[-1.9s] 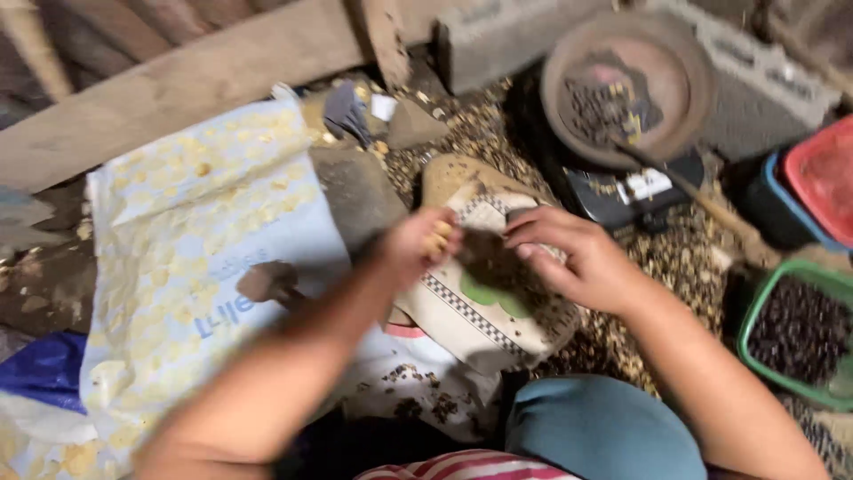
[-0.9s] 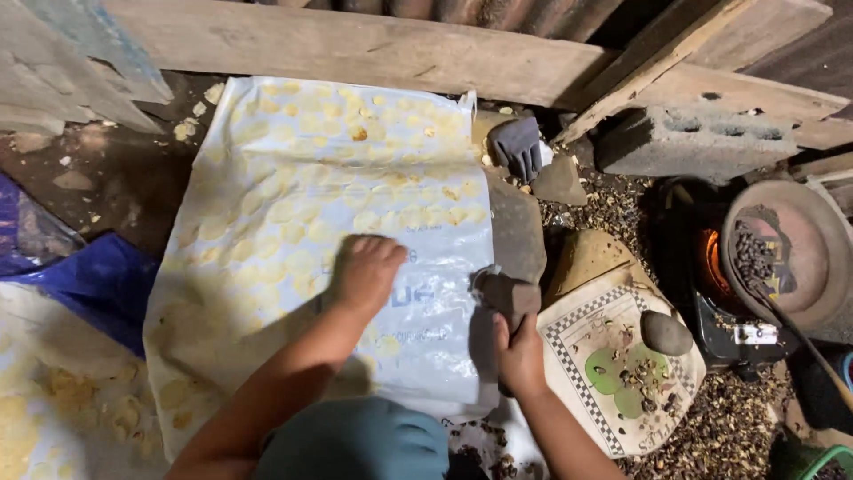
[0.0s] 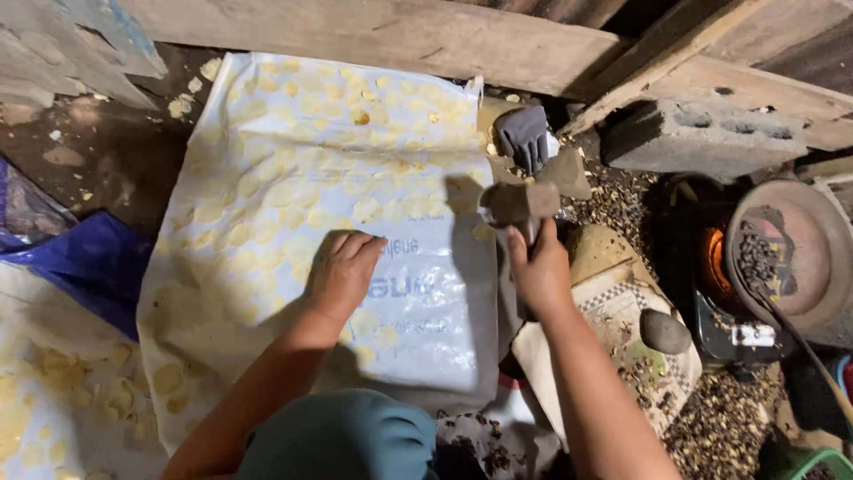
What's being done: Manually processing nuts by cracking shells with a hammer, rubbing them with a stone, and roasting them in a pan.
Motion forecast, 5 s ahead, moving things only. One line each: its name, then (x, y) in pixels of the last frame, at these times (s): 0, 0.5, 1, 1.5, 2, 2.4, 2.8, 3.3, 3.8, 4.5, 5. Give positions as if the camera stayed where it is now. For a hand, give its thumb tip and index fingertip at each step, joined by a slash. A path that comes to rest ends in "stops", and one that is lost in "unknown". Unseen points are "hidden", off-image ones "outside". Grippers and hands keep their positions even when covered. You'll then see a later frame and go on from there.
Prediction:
hammer with brown handle: (525, 220) (564, 225) (499, 222) (481, 234) (510, 235) (464, 220) (461, 216) (431, 240) (456, 233) (453, 229) (391, 233)
left hand: (381, 252)/(386, 241) (455, 231)/(461, 225) (365, 254)/(370, 242) (373, 247)/(371, 243) (429, 230)/(422, 195) (365, 263)/(365, 253) (407, 233)/(396, 233) (345, 258)/(350, 251) (379, 201)/(393, 237) (375, 244)/(364, 239) (328, 277)/(322, 266)
right hand: (506, 234)/(530, 231) (541, 230)/(532, 266) (480, 233)/(504, 236) (470, 251)/(495, 243) (487, 252)/(487, 242) (449, 239)/(476, 235) (442, 236)/(467, 234) (418, 255)/(447, 246) (432, 234)/(425, 265) (419, 250)/(415, 294) (377, 256)/(403, 243)

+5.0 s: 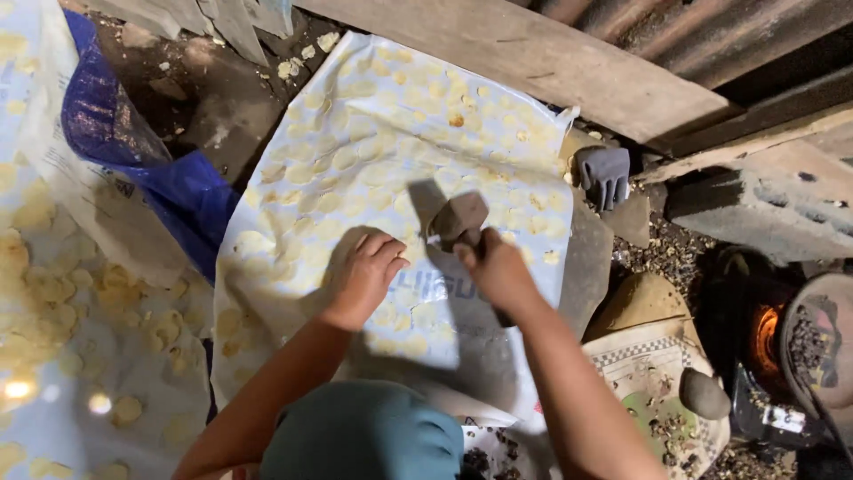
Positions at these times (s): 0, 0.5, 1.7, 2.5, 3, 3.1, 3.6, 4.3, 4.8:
hammer with brown handle: (467, 233) (485, 204) (437, 281) (474, 317) (465, 279) (468, 283) (466, 280) (502, 320) (531, 330)
white plastic sheet with yellow chips: (396, 224) (396, 224) (396, 224) (396, 224) (396, 224) (392, 222) (395, 231) (401, 235) outside
left hand: (407, 261)/(403, 249) (412, 200)/(412, 197) (380, 262)/(386, 245) (389, 265)/(393, 253) (412, 250)/(422, 223) (400, 246)/(399, 216) (406, 248)/(404, 211) (408, 197)/(401, 163) (324, 270)/(338, 237)
right hand: (455, 252)/(478, 246) (472, 224)/(489, 234) (433, 302)/(459, 294) (460, 335)/(484, 335) (457, 295)/(476, 303) (459, 298)/(483, 292) (459, 296)/(482, 293) (488, 331)/(511, 329) (709, 409)/(725, 395)

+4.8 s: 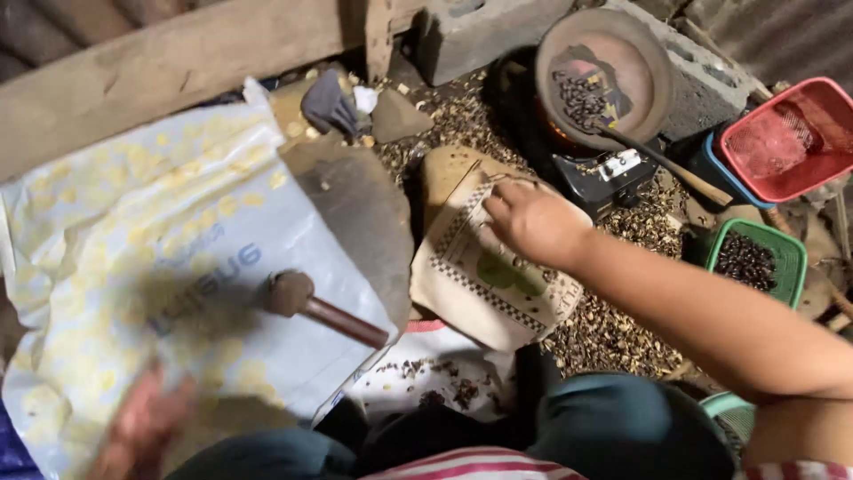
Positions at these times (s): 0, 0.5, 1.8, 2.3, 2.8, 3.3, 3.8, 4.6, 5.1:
round grey stone: (533, 207) (533, 207) (533, 207) (533, 207) (533, 207) (554, 230) (577, 255) (550, 238) (538, 242)
left hand: (158, 388)/(144, 355) (207, 375)/(209, 345) unknown
right hand: (486, 234)/(490, 212) (577, 272)/(582, 262) (673, 166)/(668, 161) (568, 90)/(592, 82) (564, 100)/(568, 99) (538, 189)/(536, 180) (586, 243)/(576, 236) (550, 239)/(558, 216) (543, 252)/(542, 225)

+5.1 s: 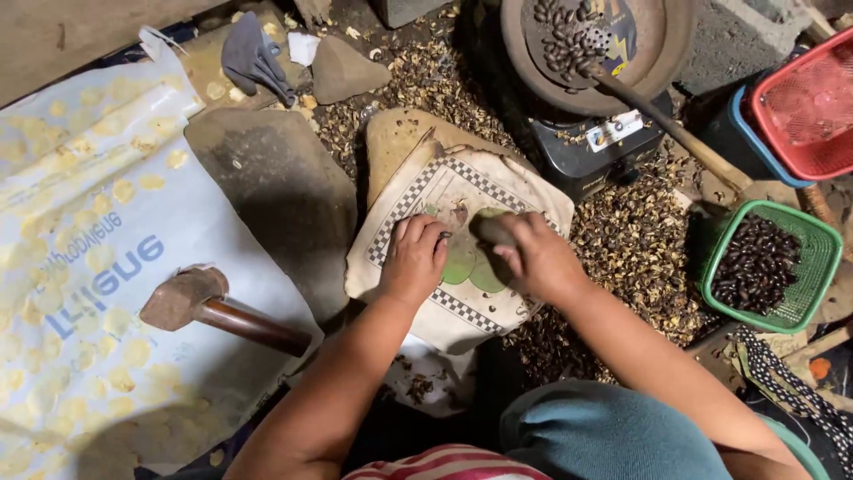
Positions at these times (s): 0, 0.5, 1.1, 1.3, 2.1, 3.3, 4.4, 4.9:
round grey stone: (496, 231) (493, 235) (479, 220) (475, 230) (469, 226) (443, 230) (441, 222) (460, 217)
left hand: (445, 242)/(446, 229) (466, 242)/(462, 230) (438, 240)/(438, 230) (452, 242)/(447, 231) (441, 244)/(438, 232) (424, 239)/(426, 227) (430, 250)/(414, 210) (433, 251)/(418, 209)
right hand: (499, 246)/(500, 212) (499, 253)/(497, 217) (481, 243)/(484, 214) (479, 248)/(482, 214) (469, 243)/(473, 210) (449, 254)/(449, 221) (449, 241)/(448, 206) (466, 241)/(459, 205)

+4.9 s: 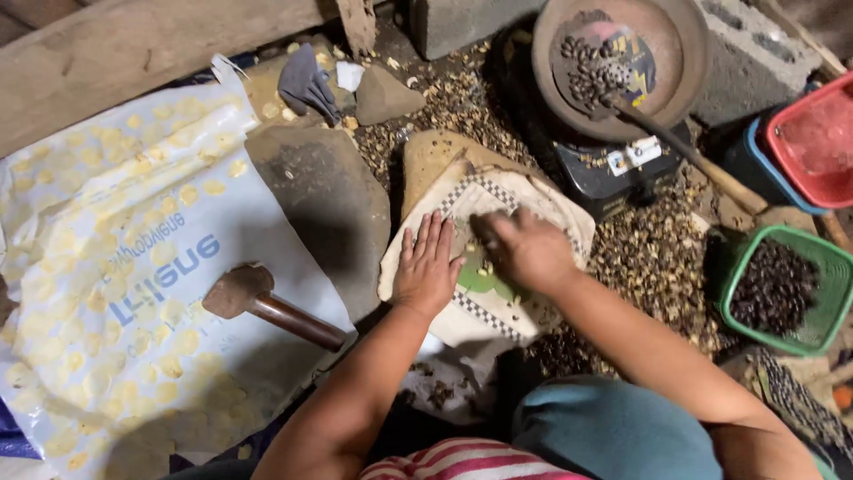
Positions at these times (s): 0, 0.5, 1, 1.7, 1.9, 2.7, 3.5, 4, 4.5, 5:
round grey stone: (488, 228) (511, 230) stops
handful of pale nut kernels: hidden (489, 264) (489, 264) (489, 264) (489, 264) hidden hidden hidden hidden (493, 305)
left hand: (462, 259)/(449, 219) (459, 291)/(457, 258) (492, 366)/(504, 350) (509, 350)/(507, 352) (504, 355)/(501, 355) (462, 340)/(464, 340) (466, 246)/(468, 241) (452, 257)/(461, 262) (452, 266)/(460, 277) (499, 285)/(507, 285)
right hand: (494, 249)/(489, 216) (570, 310)/(568, 300) (588, 336)/(586, 330) (582, 356)/(579, 349) (571, 360)/(570, 353) (491, 271)/(494, 269) (516, 281)/(515, 273) (502, 270)/(506, 267) (538, 284)/(529, 277) (527, 305)/(524, 288)

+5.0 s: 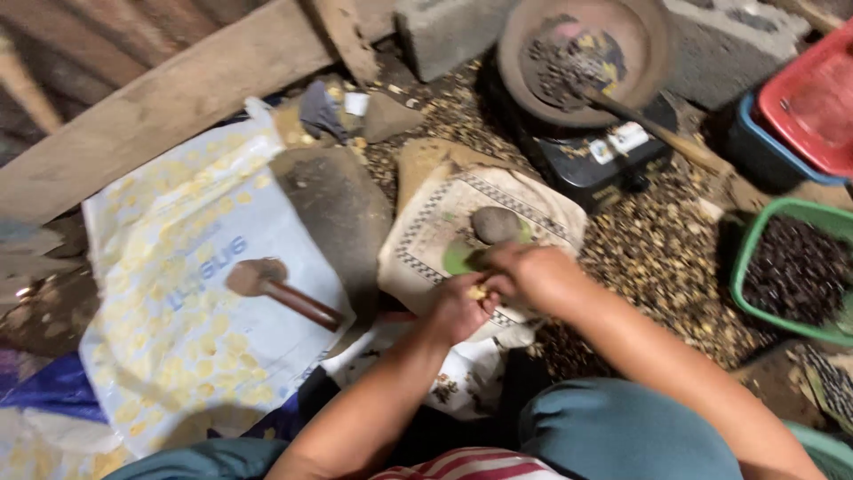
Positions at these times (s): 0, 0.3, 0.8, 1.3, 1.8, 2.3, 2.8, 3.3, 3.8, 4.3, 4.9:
hammer with brown handle: (277, 288) (277, 288) (264, 281) (193, 150) (234, 187) (245, 209) (218, 216) (122, 192) (184, 218) (134, 205) (200, 245)
handful of pale nut kernels: (477, 291) (316, 209) hidden hidden hidden hidden hidden hidden hidden hidden hidden
left hand: (483, 273)/(491, 272) (328, 187)/(349, 177) (242, 235)/(246, 227) (261, 202)/(262, 202) (238, 217)/(234, 206) (224, 235)/(223, 230) (198, 243)/(196, 244) (214, 236)/(195, 223) (196, 256)/(191, 252) (209, 251)/(191, 239) (177, 273)/(148, 261)
right hand: (491, 279)/(492, 265) (441, 229)/(441, 216) (276, 303)/(295, 280) (215, 173)/(229, 197) (236, 202)/(269, 192) (251, 227)/(280, 210) (236, 225)/(261, 221) (148, 206)/(159, 222) (190, 233)/(221, 223) (159, 221)/(174, 222) (210, 263)/(238, 244)

